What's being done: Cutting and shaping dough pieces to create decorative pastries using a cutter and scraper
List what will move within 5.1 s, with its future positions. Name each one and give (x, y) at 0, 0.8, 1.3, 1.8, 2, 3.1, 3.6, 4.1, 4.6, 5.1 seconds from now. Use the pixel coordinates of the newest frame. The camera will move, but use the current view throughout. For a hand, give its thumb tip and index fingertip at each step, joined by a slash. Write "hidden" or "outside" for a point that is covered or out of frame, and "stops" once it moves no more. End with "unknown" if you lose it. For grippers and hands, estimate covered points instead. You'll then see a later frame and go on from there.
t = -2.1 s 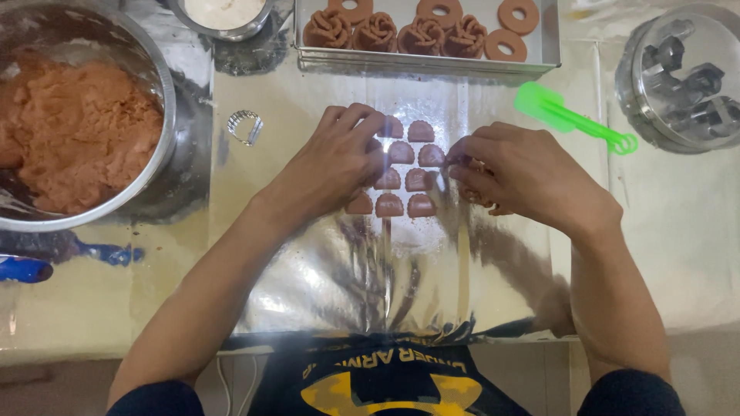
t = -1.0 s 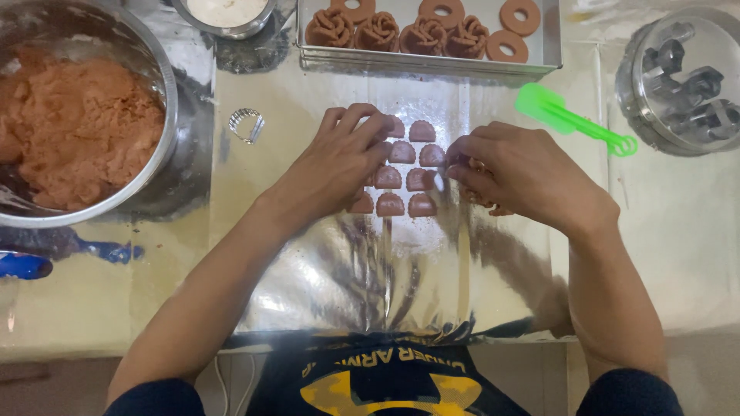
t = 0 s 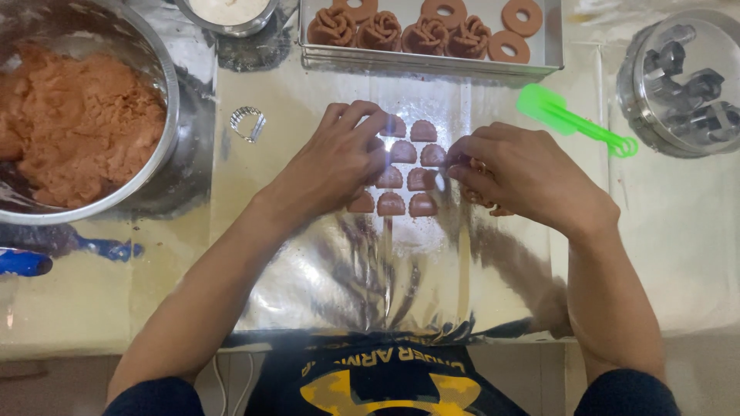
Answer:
bunch of brown dough scraps: (479, 185) (478, 185) (479, 185) (478, 185) (478, 185) (479, 186) (479, 186) (479, 186) (481, 185) (502, 185)
left hand: (371, 162)/(361, 172) (364, 161)/(372, 159) (354, 174)/(386, 148) (356, 168)/(377, 153) (355, 178)/(390, 153) (361, 169)/(367, 164) (357, 179)/(364, 167) (357, 180)/(361, 165) (389, 173)/(381, 173) (443, 130)/(459, 128)
right hand: (453, 172)/(459, 170) (454, 171)/(459, 169) (453, 170)/(460, 171) (452, 173)/(458, 169) (453, 171)/(460, 169) (453, 170)/(458, 170) (454, 170)/(464, 173) (455, 172)/(459, 171) (457, 170)/(459, 167) (521, 138)/(515, 130)

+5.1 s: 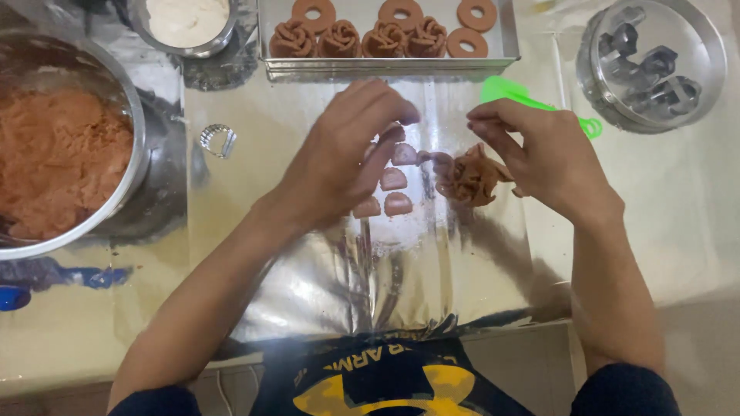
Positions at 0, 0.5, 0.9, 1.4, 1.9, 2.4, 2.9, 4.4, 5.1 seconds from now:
bunch of brown dough scraps: (468, 177) (448, 176) (446, 174) (460, 177) (489, 174) (504, 176) (514, 179) hidden hidden
left hand: (397, 128)/(409, 125) (332, 151)/(339, 147) (344, 148)/(353, 135) (348, 156)/(364, 138) (438, 191)/(454, 161) (462, 194)/(485, 148) (498, 207)/(514, 147) (472, 194)/(475, 192) (259, 171)/(246, 183)
right hand: (481, 130)/(475, 122) (449, 186)/(436, 145) (441, 188)/(431, 153) (464, 187)/(465, 175) (498, 201)/(495, 149) (514, 206)/(512, 140) (512, 197)/(507, 169) (541, 174)/(533, 160) (504, 125)/(518, 86)

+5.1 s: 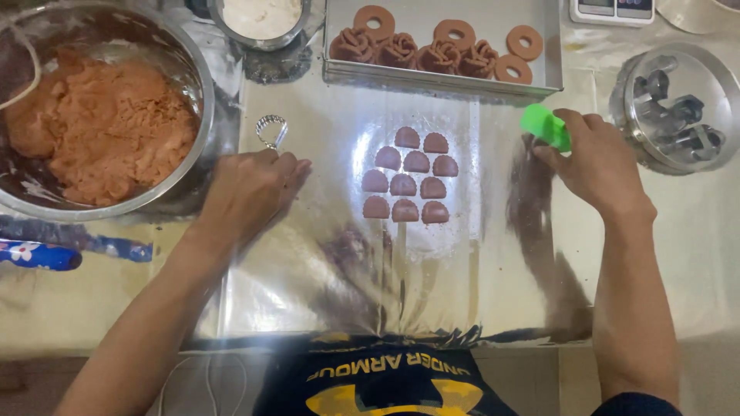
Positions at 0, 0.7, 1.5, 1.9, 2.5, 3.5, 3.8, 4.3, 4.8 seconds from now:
green plastic spatula: (567, 139) (591, 160) stops
scalloped half-round dough piece: (407, 138) (407, 138) (409, 140) (409, 141) (407, 120) (364, 120) (363, 121) (358, 117) (358, 117)
scalloped half-round dough piece: (436, 143) (436, 143) hidden hidden (440, 138) (432, 134) (396, 131) (376, 122) (372, 120)
left hand: (310, 164)/(293, 174) (287, 183)/(281, 160) (393, 160)/(405, 140) (404, 151)/(410, 132) (390, 111)/(413, 112) (360, 119)/(365, 112) (366, 119)/(354, 122) (331, 113)/(354, 110) (332, 112)/(357, 106)
right hand: (541, 149)/(557, 115) (511, 155)/(511, 140) (443, 144)/(431, 132) (463, 154)/(442, 135) (465, 149)/(438, 139) (445, 132)/(449, 130) (408, 126)/(405, 127) (398, 116)/(386, 115) (380, 112)/(377, 114)

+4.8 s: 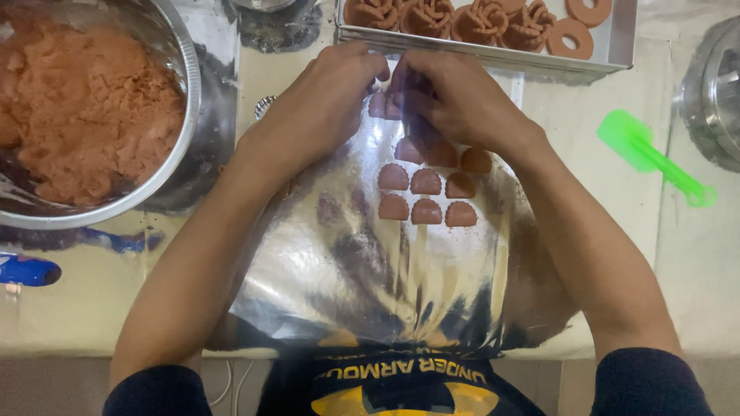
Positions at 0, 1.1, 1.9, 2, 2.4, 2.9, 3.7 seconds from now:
scalloped half-round dough piece: (409, 150) (409, 147) (415, 107) stops
scalloped half-round dough piece: (442, 155) (442, 155) (442, 155) (442, 155) (442, 155) (442, 155) (439, 127)
left hand: (349, 96)/(379, 89) (403, 104)/(383, 84) (364, 93)/(386, 93) (365, 93)/(384, 93) (368, 92)/(384, 92) (370, 115)/(406, 107) (361, 135)/(400, 120)
right hand: (407, 95)/(404, 97) (421, 154)/(424, 136) (423, 95)/(424, 102) (422, 96)/(424, 100) (419, 99)/(423, 92) (447, 114)/(437, 118) (443, 119)/(449, 121)

